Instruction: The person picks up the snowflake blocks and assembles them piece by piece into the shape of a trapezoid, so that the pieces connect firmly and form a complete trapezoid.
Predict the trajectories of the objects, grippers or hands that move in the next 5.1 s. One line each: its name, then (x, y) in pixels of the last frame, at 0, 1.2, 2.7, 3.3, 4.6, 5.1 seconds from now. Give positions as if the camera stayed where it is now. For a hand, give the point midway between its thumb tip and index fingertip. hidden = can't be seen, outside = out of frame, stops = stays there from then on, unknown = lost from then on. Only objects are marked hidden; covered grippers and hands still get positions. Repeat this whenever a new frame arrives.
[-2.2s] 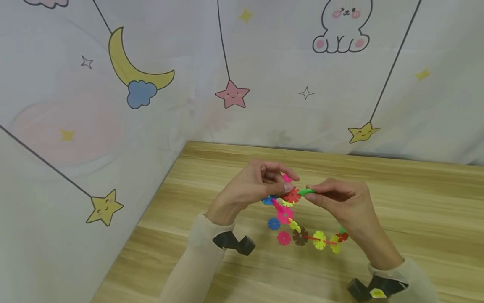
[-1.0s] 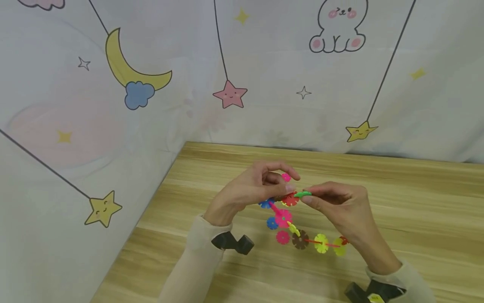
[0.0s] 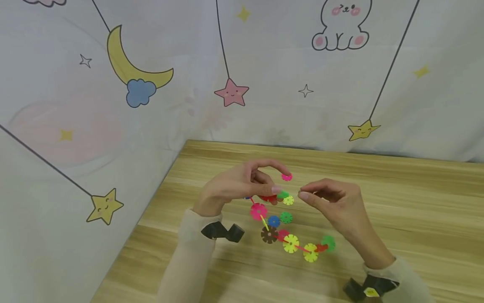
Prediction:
multicolored snowflake block chain: (264, 223) (256, 219) (261, 217) (263, 219) (269, 213) (262, 221)
green snowflake block: (283, 195) (274, 192) (278, 190) (280, 192) (288, 189) (280, 195)
yellow snowflake block: (288, 200) (288, 200) (295, 189) (293, 192) (296, 189) (290, 198)
left hand: (279, 183) (270, 180) (273, 179) (275, 181) (282, 181) (283, 187)
right hand: (296, 193) (282, 198) (292, 188) (289, 190) (295, 189) (290, 198)

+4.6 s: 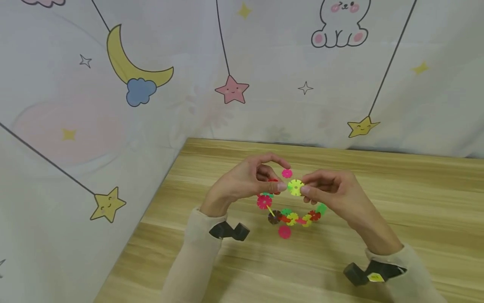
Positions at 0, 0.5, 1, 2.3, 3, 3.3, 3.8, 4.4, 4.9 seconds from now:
multicolored snowflake block chain: (269, 210) (262, 218) (260, 223) (245, 222) (245, 222) (245, 222) (247, 222) (249, 223) (254, 226)
green snowflake block: (287, 186) (280, 192) (273, 199) (255, 192) (256, 193) (256, 193) (257, 193) (259, 192) (265, 194)
yellow snowflake block: (296, 187) (290, 196) (283, 196) (265, 192) (267, 193) (267, 193) (268, 193) (270, 191) (276, 192)
green snowflake block: (286, 213) (286, 213) (286, 213) (286, 213) (291, 209) (293, 198) (297, 186) (297, 183) (294, 187)
left hand: (282, 179) (282, 185) (280, 185) (262, 185) (263, 186) (264, 186) (264, 185) (267, 185) (272, 185)
right hand: (295, 186) (290, 195) (289, 194) (282, 206) (282, 207) (285, 198) (293, 185) (293, 182) (290, 186)

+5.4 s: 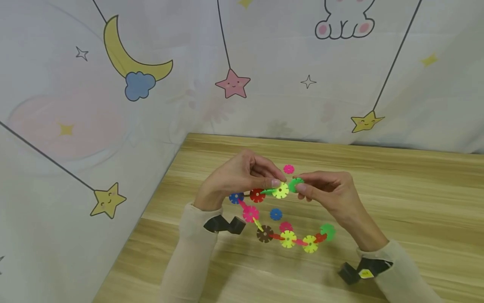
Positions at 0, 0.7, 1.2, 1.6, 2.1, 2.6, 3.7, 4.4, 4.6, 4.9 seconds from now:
multicolored snowflake block chain: (258, 225) (264, 224) (266, 223) (267, 224) (257, 219) (249, 220) (236, 215) (238, 217) stops
yellow snowflake block: (281, 190) (284, 187) (284, 187) (286, 188) (280, 186) (268, 190) (258, 188) stops
green snowflake block: (296, 185) (296, 183) (296, 183) (296, 184) (290, 182) (279, 181) (270, 181) stops
left hand: (276, 182) (281, 176) (278, 176) (285, 178) (284, 188) (272, 182) (264, 181) stops
right hand: (292, 184) (293, 184) (293, 185) (293, 185) (288, 186) (284, 178) (287, 163) (286, 166) (289, 168) (292, 165)

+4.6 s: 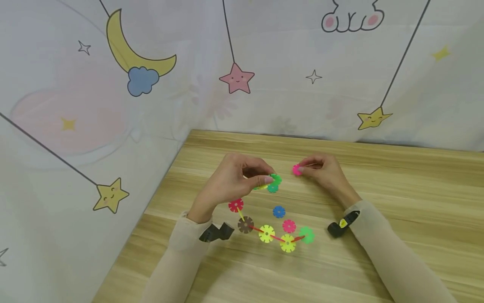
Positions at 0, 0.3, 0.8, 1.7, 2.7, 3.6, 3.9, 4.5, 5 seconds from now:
multicolored snowflake block chain: (241, 215) (242, 216) (244, 217) (246, 216) (245, 209) (246, 208) (242, 214) (244, 228) (209, 226)
green snowflake block: hidden hidden hidden hidden hidden hidden hidden (247, 199) (219, 196)
yellow snowflake block: (262, 187) (264, 187) (265, 187) (266, 188) hidden hidden (259, 189) (255, 198) (228, 197)
green snowflake block: (276, 179) (276, 179) (278, 179) (278, 179) (279, 179) hidden hidden (265, 194) (237, 194)
pink snowflake block: (297, 170) (301, 167) (296, 168) (293, 177) (288, 177) (283, 178) (278, 182) (276, 191) (246, 195)
left hand: (269, 179) (270, 179) (271, 179) (271, 180) (272, 181) (271, 178) (268, 178) (269, 187) (245, 191)
right hand: (292, 166) (296, 162) (291, 164) (287, 175) (283, 175) (277, 178) (274, 178) (278, 187) (294, 195)

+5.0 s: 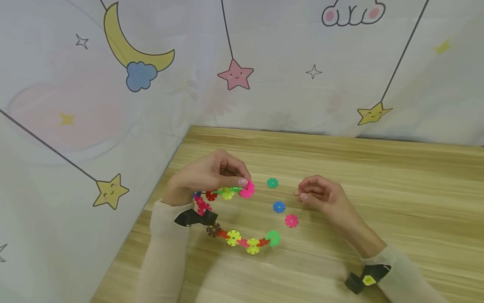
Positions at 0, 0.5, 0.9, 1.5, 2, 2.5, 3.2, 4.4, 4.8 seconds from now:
multicolored snowflake block chain: (209, 221) (216, 224) (216, 224) (220, 222) (221, 222) (223, 223) (224, 224) (228, 222) (228, 220)
green snowflake block: (219, 192) (222, 192) (222, 192) (225, 191) (226, 191) (227, 192) (230, 193) stops
yellow snowflake block: (228, 193) (229, 191) (229, 192) (233, 190) (234, 190) (236, 191) (239, 192) stops
green snowflake block: (237, 189) (238, 186) (239, 187) (242, 185) (243, 185) (245, 186) (248, 188) (252, 187) (251, 186)
pink snowflake block: (247, 189) (248, 185) (249, 185) (252, 184) (253, 183) (255, 184) (258, 186) (262, 185) (262, 184)
pink snowflake block: (291, 221) (291, 221) (297, 216) (304, 195) (301, 184) (297, 176) (282, 178) (272, 181) (270, 178)
left hand: (244, 186) (244, 181) (244, 181) (248, 180) (249, 179) (250, 180) (253, 182) (259, 181) (260, 178)
right hand: (293, 190) (284, 215) (288, 212) (297, 194) (297, 184) (293, 177) (278, 179) (271, 183) (270, 181)

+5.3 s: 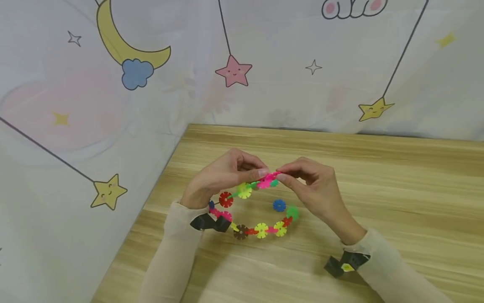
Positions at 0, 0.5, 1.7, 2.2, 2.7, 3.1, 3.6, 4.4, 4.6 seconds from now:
teal snowflake block: (275, 183) hidden hidden (280, 179) (282, 170) (288, 161) (288, 170) (284, 172) (284, 172)
right hand: (274, 175) (271, 177) (268, 175) (270, 177) (274, 169) (282, 160) (281, 168) (279, 171) (278, 171)

